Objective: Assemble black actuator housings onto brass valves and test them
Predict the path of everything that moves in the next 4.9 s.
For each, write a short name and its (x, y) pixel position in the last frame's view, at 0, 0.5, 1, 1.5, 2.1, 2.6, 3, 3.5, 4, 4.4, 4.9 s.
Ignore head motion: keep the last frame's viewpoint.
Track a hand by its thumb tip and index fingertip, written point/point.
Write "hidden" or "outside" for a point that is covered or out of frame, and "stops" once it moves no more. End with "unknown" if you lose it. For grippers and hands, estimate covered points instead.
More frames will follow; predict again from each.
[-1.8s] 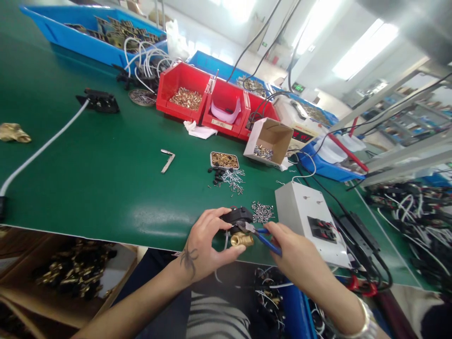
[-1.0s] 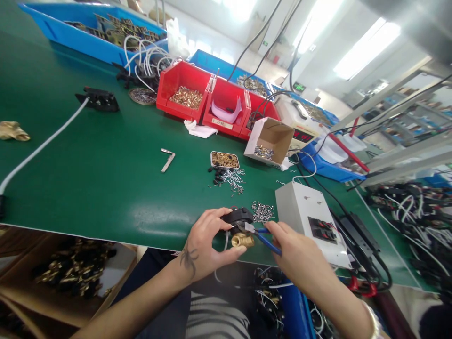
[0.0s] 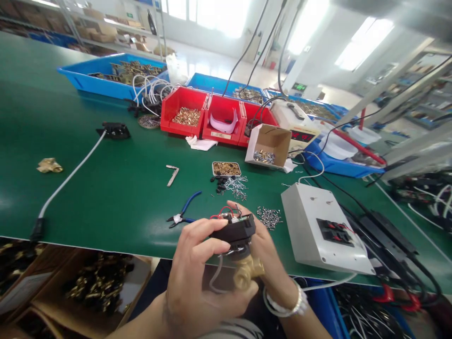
black actuator with brass valve: (235, 240) (274, 249) (266, 241) (270, 257) (273, 261) (271, 260) (253, 229) (256, 230) stops
left hand: (244, 268)/(233, 246) (277, 280)/(282, 269) (281, 262)/(260, 225) (287, 290)/(266, 233) (288, 294)/(267, 237) (290, 290)/(265, 233) (250, 218)/(254, 219) (251, 218)/(256, 221) (246, 219)/(254, 222) stops
right hand: (236, 208)/(223, 202) (282, 248)/(266, 225) (318, 200)/(316, 190) (308, 193)/(307, 194) (313, 190)/(309, 194) (315, 191)/(310, 194) (316, 188)/(312, 198) stops

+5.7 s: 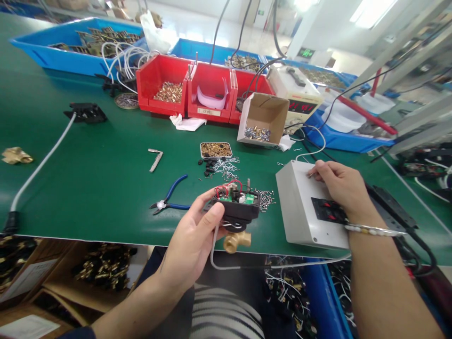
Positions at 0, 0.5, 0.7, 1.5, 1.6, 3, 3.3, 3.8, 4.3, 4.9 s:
black actuator with brass valve: (235, 213) (235, 213) (234, 214) (236, 211) (237, 211) (233, 212) (232, 211) (233, 210) (232, 210) (203, 217)
left hand: (224, 199)/(228, 190) (214, 202)/(243, 207) (214, 202)/(244, 210) (230, 203)/(241, 201) (234, 206)/(243, 202) (216, 198)/(242, 207) (217, 198)/(242, 207) (217, 197)/(242, 205) (215, 197)/(241, 204) (213, 205)/(231, 209)
right hand: (314, 159)/(310, 175) (318, 156)/(311, 174) (323, 155)/(311, 175) (315, 158)/(309, 172) (315, 158)/(309, 172) (308, 170)/(311, 173) stops

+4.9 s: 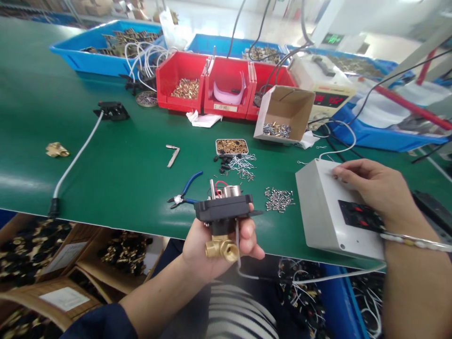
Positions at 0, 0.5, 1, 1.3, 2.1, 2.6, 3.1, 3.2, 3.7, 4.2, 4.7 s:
black actuator with brass valve: (224, 215) (214, 219) (217, 221) (219, 223) (242, 204) (247, 206) (250, 209) stops
left hand: (234, 203)/(253, 208) (218, 202)/(246, 212) (215, 203)/(249, 215) (222, 206)/(251, 214) (242, 195)/(236, 188) (239, 195)/(238, 197) stops
right hand: (334, 171)/(337, 173) (333, 170)/(335, 171) (336, 169)/(336, 171) (339, 165)/(337, 171) (337, 167)/(336, 172) (336, 166)/(336, 171) (339, 168)/(337, 172) (338, 168)/(336, 172) (336, 169)/(335, 171) (337, 169)/(335, 172) (383, 168)/(381, 163)

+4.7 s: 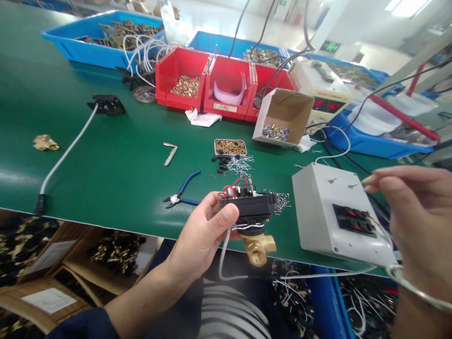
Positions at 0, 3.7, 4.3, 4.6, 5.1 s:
black actuator housing with white cable: (108, 105) (99, 114) (141, 161) (153, 165) (158, 168)
white test cable with black connector: (329, 276) (361, 282) outside (421, 303) (424, 302)
left hand: (241, 200)/(239, 201) (155, 195)/(153, 188) (257, 268)/(246, 257) (259, 263)/(259, 257) (263, 270)/(257, 260)
right hand: (379, 174)/(377, 169) (289, 270)/(291, 274) (307, 292)/(283, 270) (300, 289)/(277, 268) (294, 276)/(271, 261)

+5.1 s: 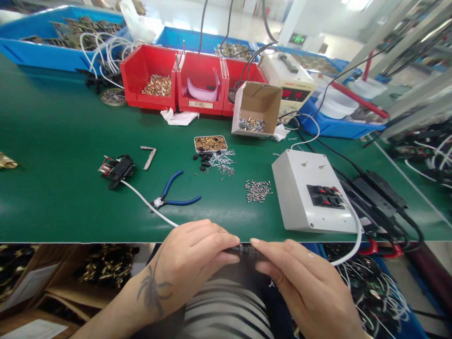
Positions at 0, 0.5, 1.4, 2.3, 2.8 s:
black actuator housing with white cable: (118, 169) (117, 168) (163, 179) (235, 224) (238, 227)
white test cable with black connector: (354, 250) (362, 251) (303, 284) stops
left hand: (243, 253)/(239, 246) (245, 251)/(241, 249) (166, 187)/(144, 161) (224, 245)/(220, 204) (226, 247)/(222, 207)
right hand: (272, 254)/(251, 244) (265, 243)/(251, 245) (320, 153)/(306, 163) stops

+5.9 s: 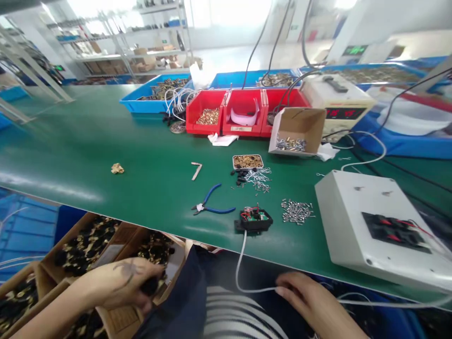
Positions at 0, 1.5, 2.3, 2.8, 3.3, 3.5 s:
black actuator housing with white cable: (254, 220) (249, 213) (249, 215) (258, 217) (271, 228) (275, 231)
brass valve with black round collar: (150, 283) (306, 266) (279, 258) (270, 261) (274, 261) (278, 256)
white test cable with black connector: (388, 304) (380, 292) stops
left hand: (166, 292)/(167, 281) (259, 218)/(254, 197) (241, 195)/(253, 194) (246, 201)/(257, 192) (263, 225)/(268, 196) (270, 228)/(275, 197)
right hand: (278, 285)/(273, 287) (319, 279)/(297, 248) (287, 264)/(270, 249) (275, 270)/(262, 244) (286, 262)/(264, 235) (274, 263)/(278, 230)

